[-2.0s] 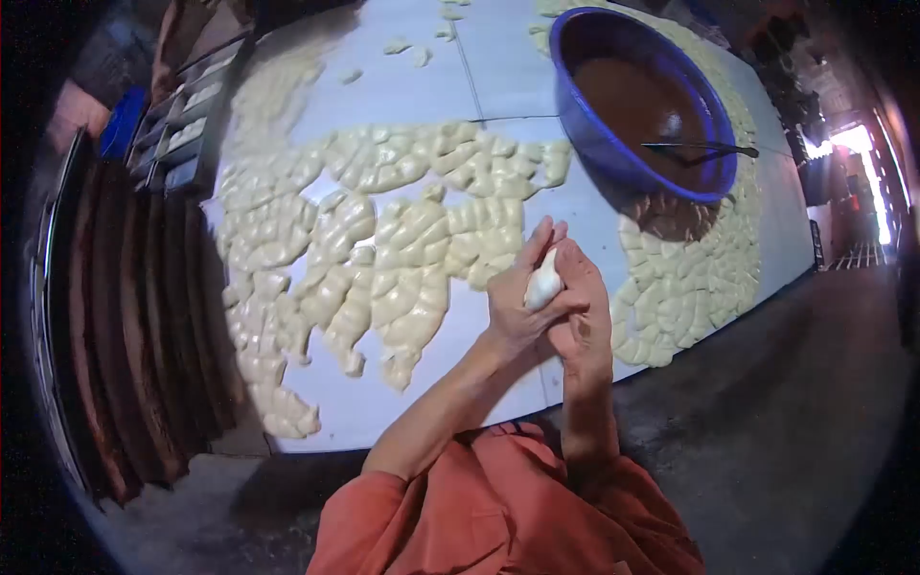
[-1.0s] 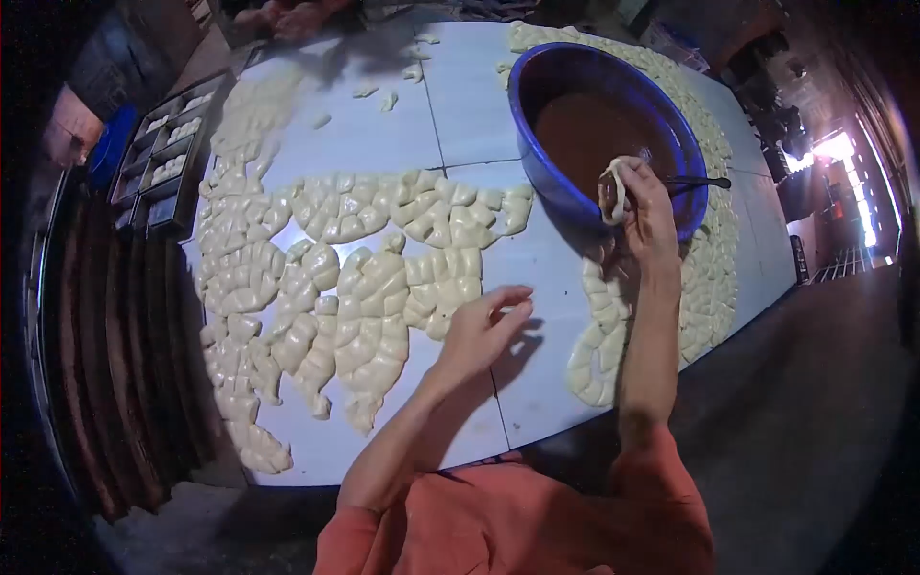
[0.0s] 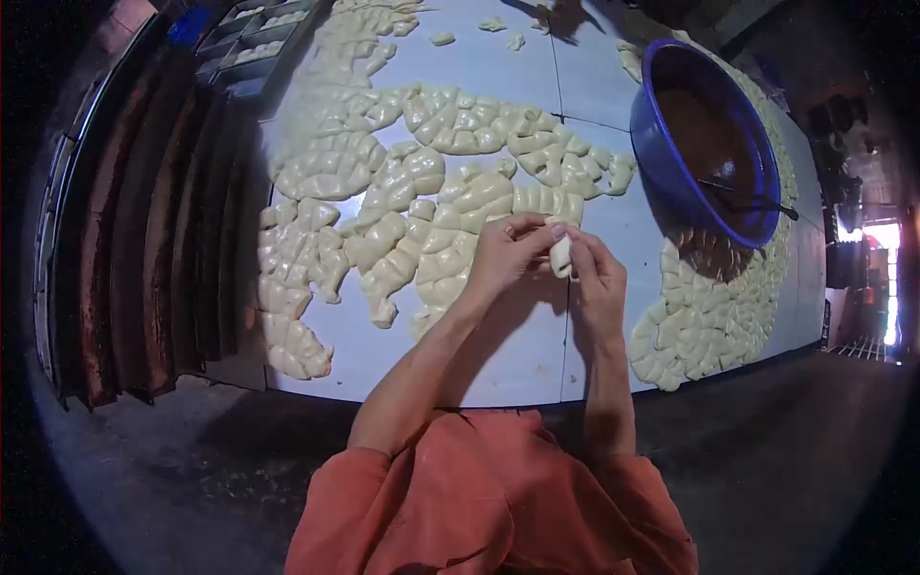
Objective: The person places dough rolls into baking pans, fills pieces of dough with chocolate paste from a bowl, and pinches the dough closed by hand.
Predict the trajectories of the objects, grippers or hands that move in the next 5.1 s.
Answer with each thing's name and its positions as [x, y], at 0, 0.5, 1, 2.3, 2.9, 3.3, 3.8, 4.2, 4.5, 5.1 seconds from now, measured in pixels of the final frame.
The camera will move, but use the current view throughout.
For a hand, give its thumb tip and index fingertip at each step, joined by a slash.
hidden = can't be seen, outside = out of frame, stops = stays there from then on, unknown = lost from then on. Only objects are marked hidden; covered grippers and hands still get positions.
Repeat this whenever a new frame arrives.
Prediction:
pale dough piece: [561, 254] [538, 285] [527, 337] [535, 341] stops
pale dough piece: hidden hidden hidden [320, 250] [346, 280] [409, 261] [616, 270] [733, 213] [691, 190] [682, 238]
left hand: [555, 221]/[554, 222] [539, 274]/[543, 263] [503, 326]/[496, 310] [321, 261]/[321, 255] [330, 267]/[327, 249] [412, 281]/[415, 270] [604, 249]/[589, 220] [688, 281]/[665, 223] [646, 278]/[635, 257] [658, 226]/[671, 232]
right hand: [569, 245]/[565, 227] [546, 263]/[551, 254] [529, 343]/[530, 323] [329, 264]/[335, 235] [347, 277]/[346, 261] [425, 254]/[431, 230] [606, 272]/[605, 265] [746, 199]/[740, 198] [692, 185]/[687, 181] [701, 202]/[693, 203]

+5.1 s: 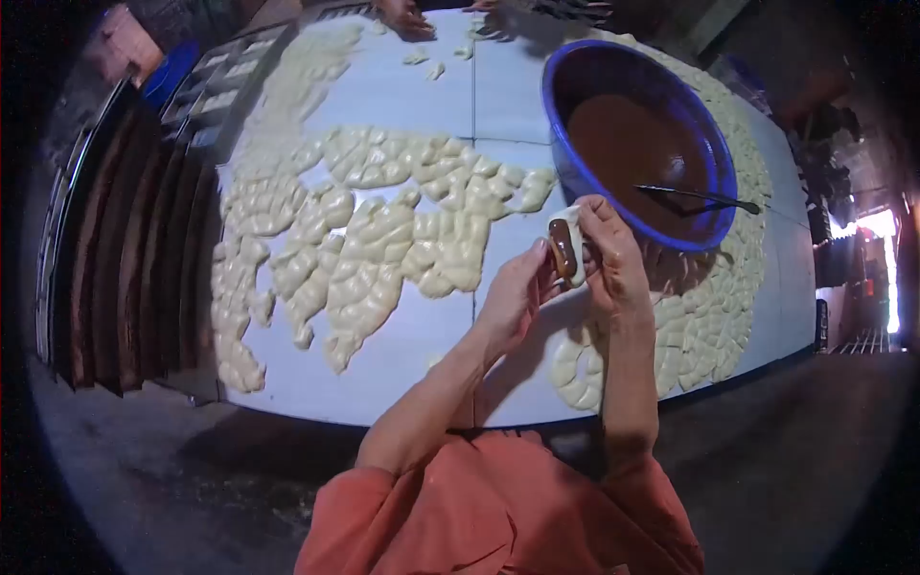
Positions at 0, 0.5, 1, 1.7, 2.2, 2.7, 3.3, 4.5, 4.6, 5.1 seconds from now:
pale dough piece: [566, 247] [459, 279] [454, 313] [450, 336] [434, 343] [422, 365] [414, 358] stops
left hand: [540, 238]/[563, 243] [442, 281]/[444, 265] [438, 297]/[448, 289] [443, 329]/[454, 321] [418, 323]/[413, 302] [410, 377]/[404, 346] [261, 347]/[256, 328] [253, 317]/[249, 302] stops
right hand: [586, 204]/[580, 206] [457, 295]/[458, 270] [453, 308]/[448, 303] [450, 318]/[465, 313] [448, 341]/[445, 334] [428, 362]/[425, 356] [287, 334]/[286, 323] [250, 297]/[256, 292] [244, 296]/[250, 290] [247, 311]/[253, 303]

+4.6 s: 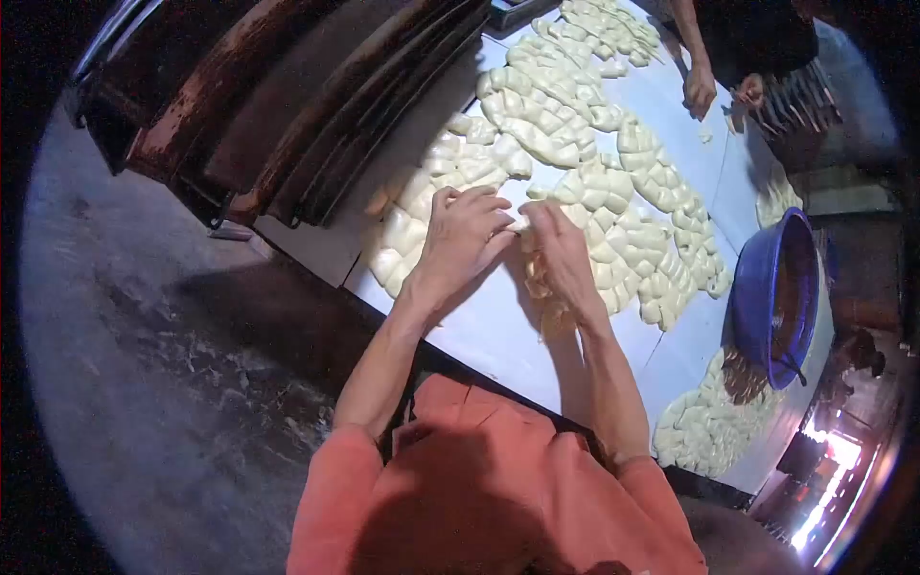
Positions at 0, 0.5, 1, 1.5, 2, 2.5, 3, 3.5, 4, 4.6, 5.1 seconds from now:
pale dough piece: [520, 224] [536, 239] [614, 273] [689, 332] [785, 328] [778, 326] [741, 353] [702, 334] [699, 346] [661, 374] [626, 391]
left hand: [508, 236]/[508, 220] [513, 245]/[516, 229] [556, 308]/[562, 221] [714, 351]/[707, 273] [708, 351]/[713, 326] [705, 339]/[706, 329] [737, 336]/[737, 341] [707, 331]/[703, 317] [694, 338]/[693, 329] [660, 369]/[660, 343] [608, 380]/[623, 369]
right hand: [525, 214]/[522, 207] [522, 233]/[524, 226] [624, 278]/[619, 241] [680, 334]/[692, 320] [797, 319]/[793, 317] [786, 312]/[780, 311] [760, 344]/[759, 336] [694, 336]/[696, 328] [698, 347]/[703, 342] [658, 386]/[671, 371] [624, 397]/[628, 384]

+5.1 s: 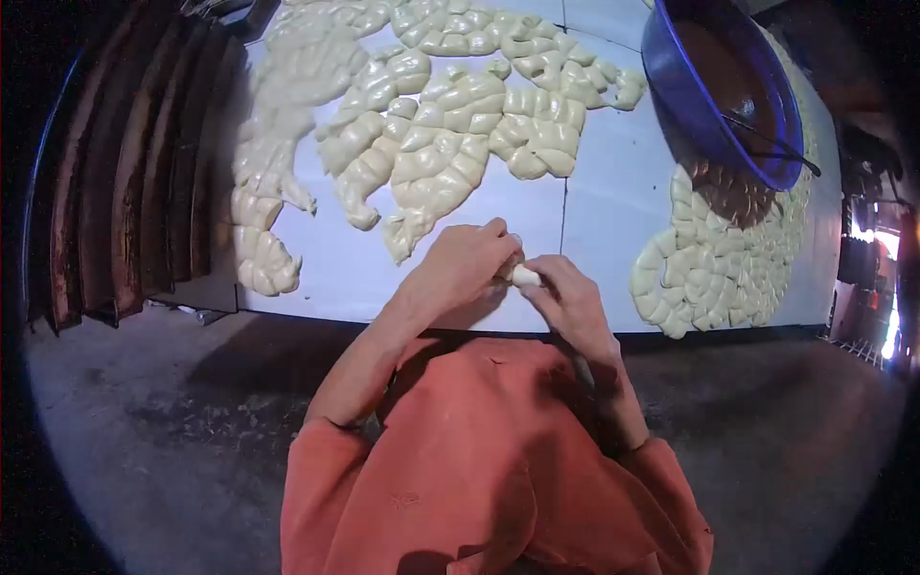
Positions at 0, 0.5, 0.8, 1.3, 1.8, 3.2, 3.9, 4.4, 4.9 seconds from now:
pale dough piece: [525, 275] [480, 285] stops
pale dough piece: [285, 276] [285, 276] [285, 276] [319, 230] [315, 240] [530, 199] [699, 96] [693, 112] [484, 172]
left hand: [499, 270]/[512, 248] [432, 314]/[417, 254] [268, 296]/[256, 283] [252, 300]/[245, 289] [289, 255]/[269, 217] [554, 223]/[490, 112] [593, 221]/[585, 194] [643, 153]/[644, 147] [456, 166]/[466, 163]
right hand: [528, 282]/[528, 264] [460, 289]/[461, 258] [307, 296]/[301, 267] [305, 236]/[307, 230] [305, 245]/[311, 228] [550, 179]/[542, 159] [694, 100]/[690, 101] [712, 76]/[703, 73] [479, 192]/[489, 145]

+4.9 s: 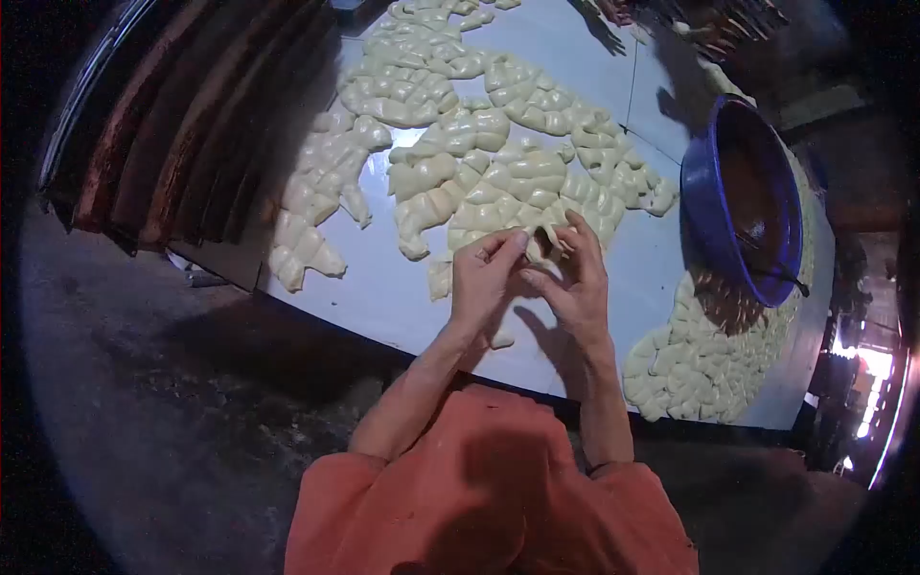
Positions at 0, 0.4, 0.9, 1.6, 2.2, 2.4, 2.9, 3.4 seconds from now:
pale dough piece: [472, 333] [472, 333] [472, 333] [472, 333] [448, 338] [433, 342] stops
pale dough piece: [473, 322] [473, 322] [473, 322] [473, 322] [448, 323] [432, 322] stops
pale dough piece: [502, 339] [502, 339] [502, 339] [502, 339] [455, 340] [445, 342] hidden hidden
pale dough piece: [542, 244] [521, 254] [515, 266] [494, 321] [453, 325] [443, 321] hidden hidden
pale dough piece: [329, 262] [329, 262] [329, 262] [329, 262] [329, 262] [329, 262] [328, 250] [353, 262]
left hand: [522, 233]/[527, 231] [522, 224]/[523, 220] [509, 256]/[522, 242] [473, 348]/[468, 296] [450, 343]/[442, 299] [416, 360]/[402, 302] [301, 256]/[303, 225] [323, 259]/[320, 244]
right hand: [535, 261]/[554, 224] [522, 253]/[523, 235] [521, 253]/[536, 242] [504, 329]/[502, 306] [456, 351]/[452, 313] [441, 333]/[450, 289] [318, 250]/[325, 239] [331, 261]/[337, 259]

